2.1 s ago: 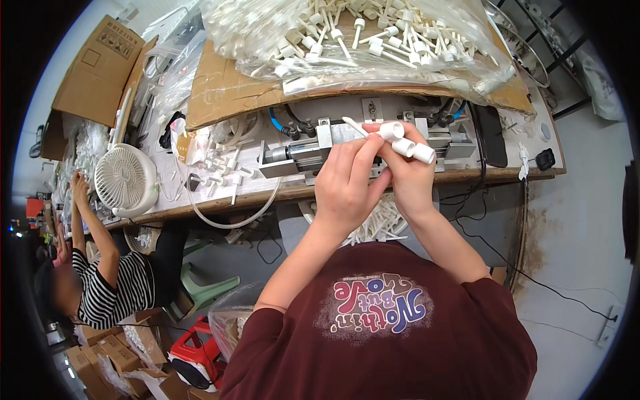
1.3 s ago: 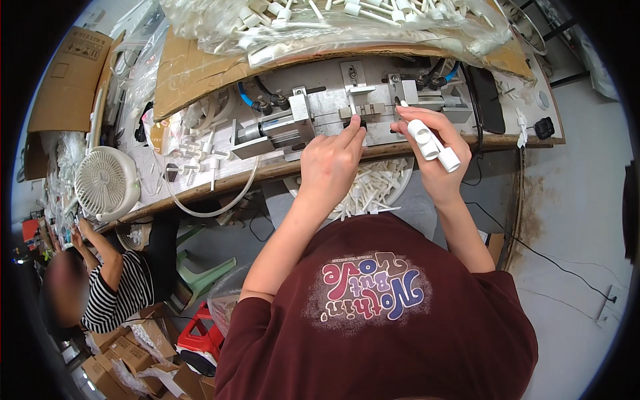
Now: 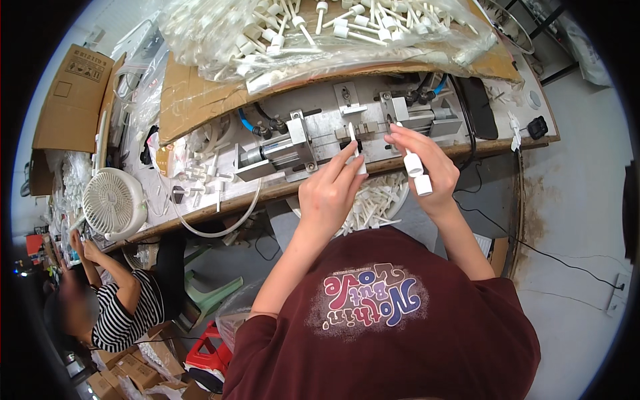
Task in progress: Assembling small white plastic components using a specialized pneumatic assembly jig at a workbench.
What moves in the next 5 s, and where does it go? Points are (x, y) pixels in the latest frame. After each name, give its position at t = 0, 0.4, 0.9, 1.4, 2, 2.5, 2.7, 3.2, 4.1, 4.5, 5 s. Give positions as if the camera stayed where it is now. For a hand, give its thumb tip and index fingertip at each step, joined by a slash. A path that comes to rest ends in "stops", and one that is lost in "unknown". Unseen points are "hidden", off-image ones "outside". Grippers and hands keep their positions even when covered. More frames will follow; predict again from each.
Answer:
white plastic stem part: (355, 147) (353, 133) (349, 133) (347, 133) (354, 145) hidden hidden hidden hidden hidden hidden
white plastic stem part: (412, 162) (398, 168) (395, 168) (393, 168) (381, 172) (351, 151) (347, 134) (347, 132) hidden hidden hidden
white plastic stem part: (422, 183) (420, 188) (419, 192) (414, 193) (395, 200) (404, 178) (400, 175) (389, 147) (362, 145) (348, 141) (346, 133)
left hand: (362, 175)/(359, 159) (361, 168)/(362, 154) (355, 166)/(356, 152) (354, 168)/(353, 154) (385, 200)/(379, 169) (356, 174)/(353, 157) (353, 170)/(353, 156) (354, 166)/(355, 152) (358, 173)/(354, 146) (356, 52)/(354, 33) (378, 35)/(369, 18)
right hand: (401, 154)/(395, 135) (396, 159)/(397, 147) (391, 162)/(395, 154) (392, 162)/(392, 154) (383, 174)/(382, 160) (386, 161)/(398, 142) (377, 188)/(399, 140) (379, 176)/(387, 153) (367, 174)/(368, 160) (358, 172)/(355, 161) (354, 167)/(356, 158)

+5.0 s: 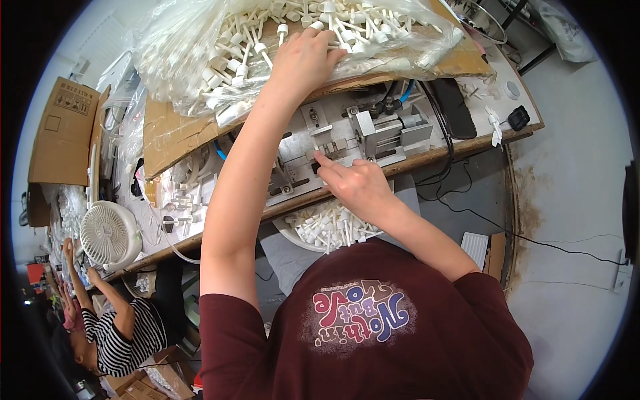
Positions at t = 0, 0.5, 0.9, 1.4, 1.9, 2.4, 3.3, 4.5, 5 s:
white plastic stem part: (318, 152) (317, 151) (321, 170) (336, 216) hidden hidden hidden hidden hidden
white plastic stem part: hidden hidden hidden hidden hidden hidden (325, 194) (317, 147) hidden
white plastic stem part: hidden hidden hidden hidden hidden hidden (310, 186) (283, 182) (314, 184)
white plastic stem part: hidden hidden (286, 31) (289, 33) (288, 33) (270, 40) (306, 168) (278, 169) (304, 170)
left hand: (340, 50)/(330, 33) (365, 52)/(347, 30) (332, 56)/(304, 46) (308, 67)/(298, 55) (295, 64)/(304, 48) (284, 43)/(279, 25) (314, 166)/(316, 154) (250, 169)/(281, 149) (295, 173)/(305, 151)
right hand: (330, 185)/(330, 176) (329, 184)/(330, 177) (327, 191)/(327, 179) (341, 235)/(338, 223) (348, 244)/(340, 226) (347, 236)/(341, 220) (332, 200)/(325, 183) (338, 185)/(334, 180) (320, 215)/(320, 188)

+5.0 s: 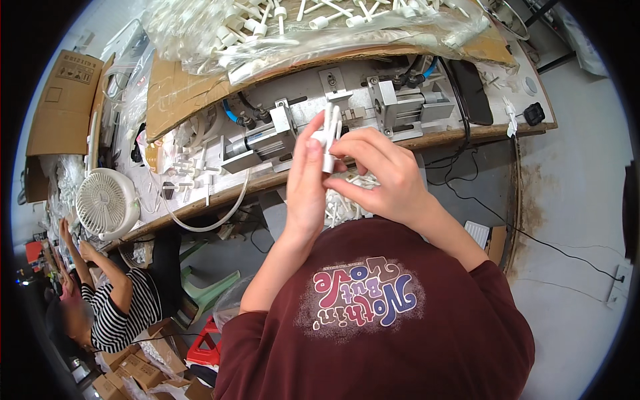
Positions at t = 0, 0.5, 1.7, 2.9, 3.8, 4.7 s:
white plastic stem part: (330, 150) (338, 133) hidden hidden hidden hidden
white plastic stem part: (320, 135) (306, 137) (347, 137) (359, 146) (351, 170) hidden
white plastic stem part: hidden hidden (323, 156) (337, 125) hidden hidden
left hand: (311, 136)/(321, 116) (310, 149)/(305, 121) (330, 175)/(322, 134) (341, 160)/(344, 142) (333, 230)/(316, 196) (333, 218)/(307, 179)
right hand: (334, 183)/(337, 153) (350, 158)/(349, 148) (354, 160)/(347, 141) (363, 170)/(362, 149) (359, 209)/(356, 179) (360, 199)/(358, 174)

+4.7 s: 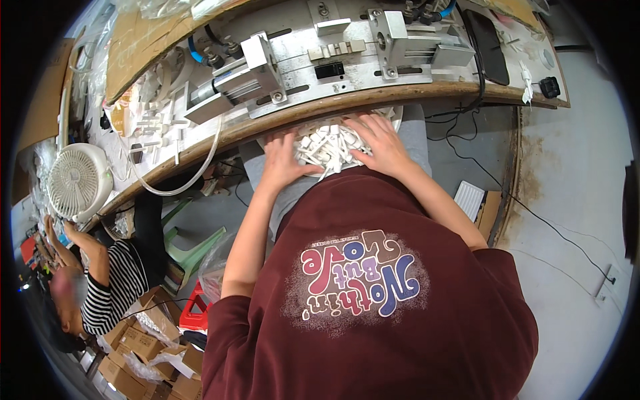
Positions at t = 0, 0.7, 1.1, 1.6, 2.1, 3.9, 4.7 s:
left hand: (322, 170)/(293, 126) (266, 141)/(258, 134) (274, 155)/(260, 151) (228, 115)/(223, 95) outside/(129, 15) outside (262, 3)/outside
right hand: (353, 149)/(352, 122) (374, 159)/(374, 154) (366, 152)/(364, 143) unknown

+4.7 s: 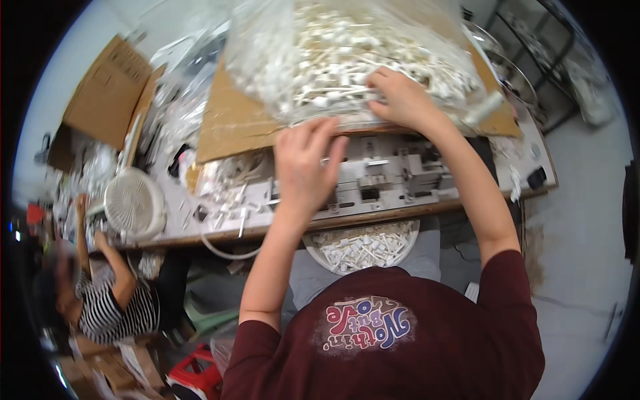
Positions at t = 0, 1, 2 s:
left hand: (341, 141)/(338, 120) (374, 193)/(360, 164) (335, 214)/(340, 201)
right hand: (374, 102)/(372, 87) (398, 98)/(392, 86) (395, 192)/(395, 176)

